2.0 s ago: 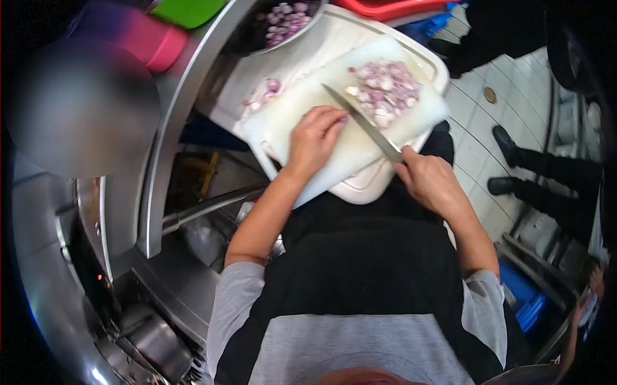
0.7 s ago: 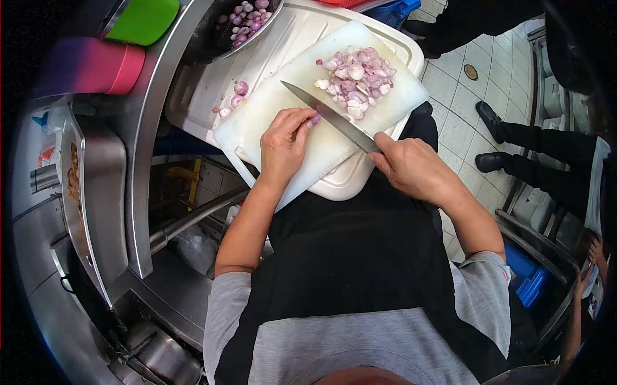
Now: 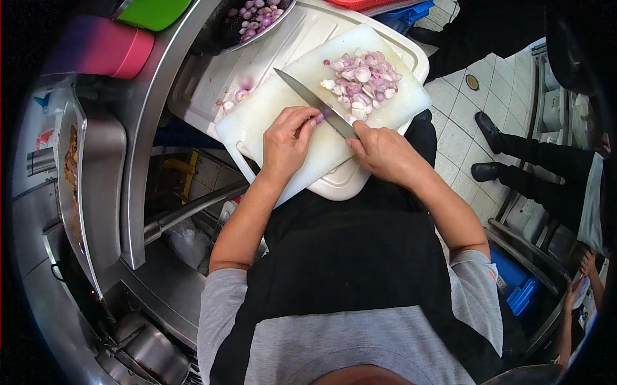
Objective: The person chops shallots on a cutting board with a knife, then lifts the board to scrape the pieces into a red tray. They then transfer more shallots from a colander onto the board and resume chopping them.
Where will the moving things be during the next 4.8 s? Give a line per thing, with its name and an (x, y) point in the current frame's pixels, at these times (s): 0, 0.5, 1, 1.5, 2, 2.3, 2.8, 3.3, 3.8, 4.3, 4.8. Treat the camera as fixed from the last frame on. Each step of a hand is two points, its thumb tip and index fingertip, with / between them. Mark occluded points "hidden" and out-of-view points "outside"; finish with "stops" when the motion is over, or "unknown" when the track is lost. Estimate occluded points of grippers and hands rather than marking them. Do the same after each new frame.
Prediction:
kitchen knife: (326, 112) (324, 111) (323, 112) (321, 113) (322, 117) (332, 112) (320, 114) (312, 112) (312, 114) (316, 115) (310, 113)
right hand: (352, 143)/(365, 139) (348, 142)/(361, 137) (348, 143)/(362, 138) (345, 143)/(359, 139) (346, 148)/(360, 145) (357, 139)/(367, 133) (357, 142)/(362, 137) (354, 140)/(356, 133) (352, 141)/(355, 137) (351, 145)/(358, 137) (341, 143)/(352, 135)

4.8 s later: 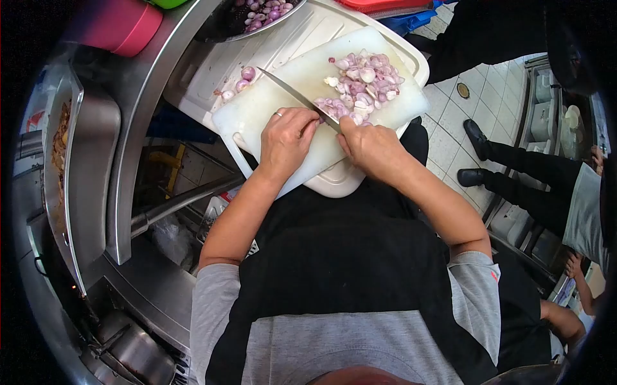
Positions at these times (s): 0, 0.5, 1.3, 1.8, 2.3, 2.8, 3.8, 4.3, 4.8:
kitchen knife: (313, 108) (325, 109) (325, 112) (323, 114) (328, 116) (319, 91) (338, 101) (333, 106) (343, 118)
pale peeled shallot: (228, 95) (228, 95) (228, 95) (228, 95) (228, 95) (228, 95) (316, 110) stops
left hand: (314, 123)/(315, 117) (315, 126)/(322, 116) (318, 124)/(317, 121) (315, 125)/(317, 120) (315, 125)/(317, 120) (314, 124)/(313, 114) (318, 120)/(316, 106) stops
right hand: (342, 139)/(354, 133) (355, 139)/(367, 132) (350, 142)/(363, 136) (349, 145)/(361, 139) (355, 149)/(368, 142) (350, 121)/(361, 113) (369, 133)/(380, 127) (358, 139)/(370, 133) (374, 154)/(385, 151)

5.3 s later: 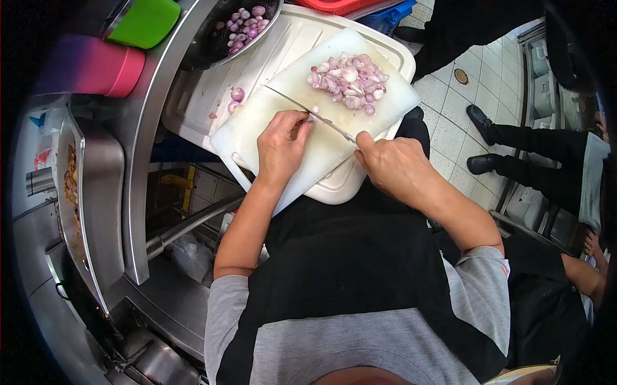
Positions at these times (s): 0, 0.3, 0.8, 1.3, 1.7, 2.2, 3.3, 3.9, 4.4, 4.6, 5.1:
kitchen knife: (325, 122) (308, 109) (307, 110) (307, 112) (313, 116) (309, 114) (309, 114) (314, 119) (316, 117) (318, 120) (310, 117)
right hand: (358, 152)/(369, 147) (340, 137)/(351, 131) (338, 138)/(349, 131) (337, 138)/(349, 132) (341, 147)/(353, 140) (340, 143)/(352, 135) (337, 139)/(350, 134) (342, 149)/(355, 141) (346, 143)/(358, 134) (345, 148)/(357, 139) (341, 144)/(353, 136)

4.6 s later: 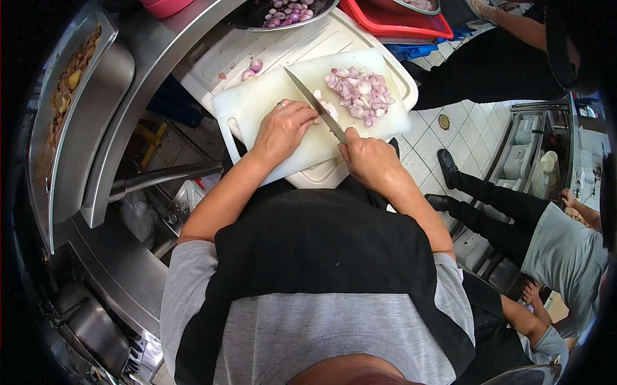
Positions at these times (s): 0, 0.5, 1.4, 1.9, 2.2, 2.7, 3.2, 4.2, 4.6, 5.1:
kitchen knife: (325, 115) (318, 109) (337, 120) (346, 117) (346, 119) (331, 110) (321, 105) (325, 111) (325, 112) (329, 116)
pale peeled shallot: (316, 119) (316, 119) (321, 119) (315, 115) (315, 109) (316, 111) (317, 111) (314, 108) stops
left hand: (311, 122)/(314, 115) (310, 122)/(312, 114) (315, 123)/(320, 113) (313, 118)/(316, 110) (313, 107)/(315, 100) (312, 115)/(316, 109) (312, 115)/(316, 108) (309, 113)/(312, 108) stops
right hand: (340, 146)/(352, 142) (337, 142)/(348, 139) (361, 160)/(363, 139) (364, 158)/(375, 152) (362, 160)/(374, 153) (349, 144)/(362, 139) (338, 140)/(349, 132) (341, 147)/(352, 143) (344, 149)/(354, 144) (350, 153)/(361, 148)

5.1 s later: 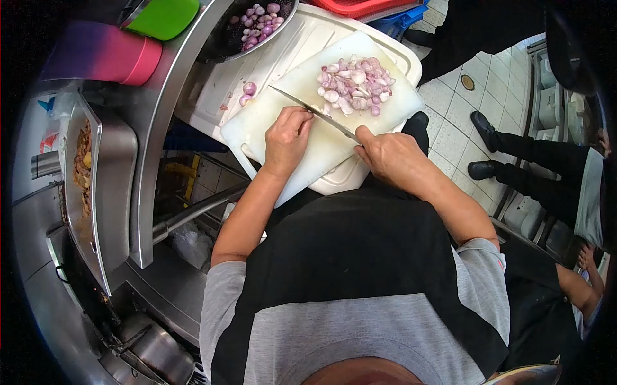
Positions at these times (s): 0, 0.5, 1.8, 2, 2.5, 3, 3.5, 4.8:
kitchen knife: (327, 118) (320, 114) (327, 90) (318, 138) (343, 104) (341, 128) (329, 123) (321, 122)
small peeled purple shallot: (245, 100) (245, 100) (245, 100) (242, 98) (309, 120) stops
left hand: (310, 120)/(308, 116) (310, 120)/(308, 116) (286, 107)/(283, 97) (248, 99)/(238, 92) (305, 122)/(302, 112) (311, 124)/(310, 115) stops
right hand: (360, 150)/(369, 142) (349, 143)/(359, 135) (354, 123)/(366, 115) (352, 160)/(362, 149) (371, 138)/(382, 130) (371, 161)/(383, 152) (358, 153)/(369, 145) (351, 152)/(360, 143)

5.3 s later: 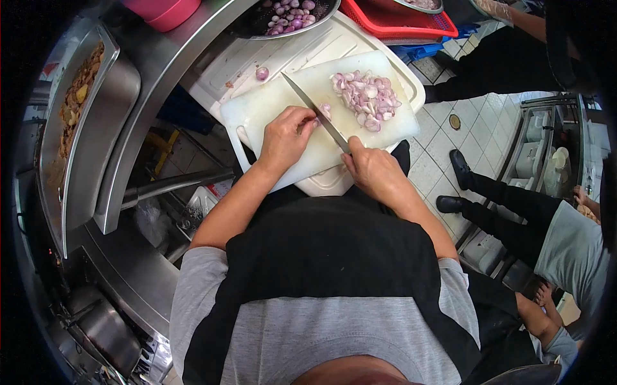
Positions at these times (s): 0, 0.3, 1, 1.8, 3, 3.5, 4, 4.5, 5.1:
kitchen knife: (326, 123) (327, 113) (329, 119) (325, 120) (325, 117) (327, 118) (328, 121) (331, 123) (329, 110)
right hand: (344, 157)/(356, 152) (346, 143)/(354, 137) (346, 150)/(358, 144) (341, 151)/(353, 145) (344, 151)/(355, 145) (345, 146)/(357, 141) (345, 149)/(357, 143) (347, 150)/(360, 144) (346, 141)/(356, 135)

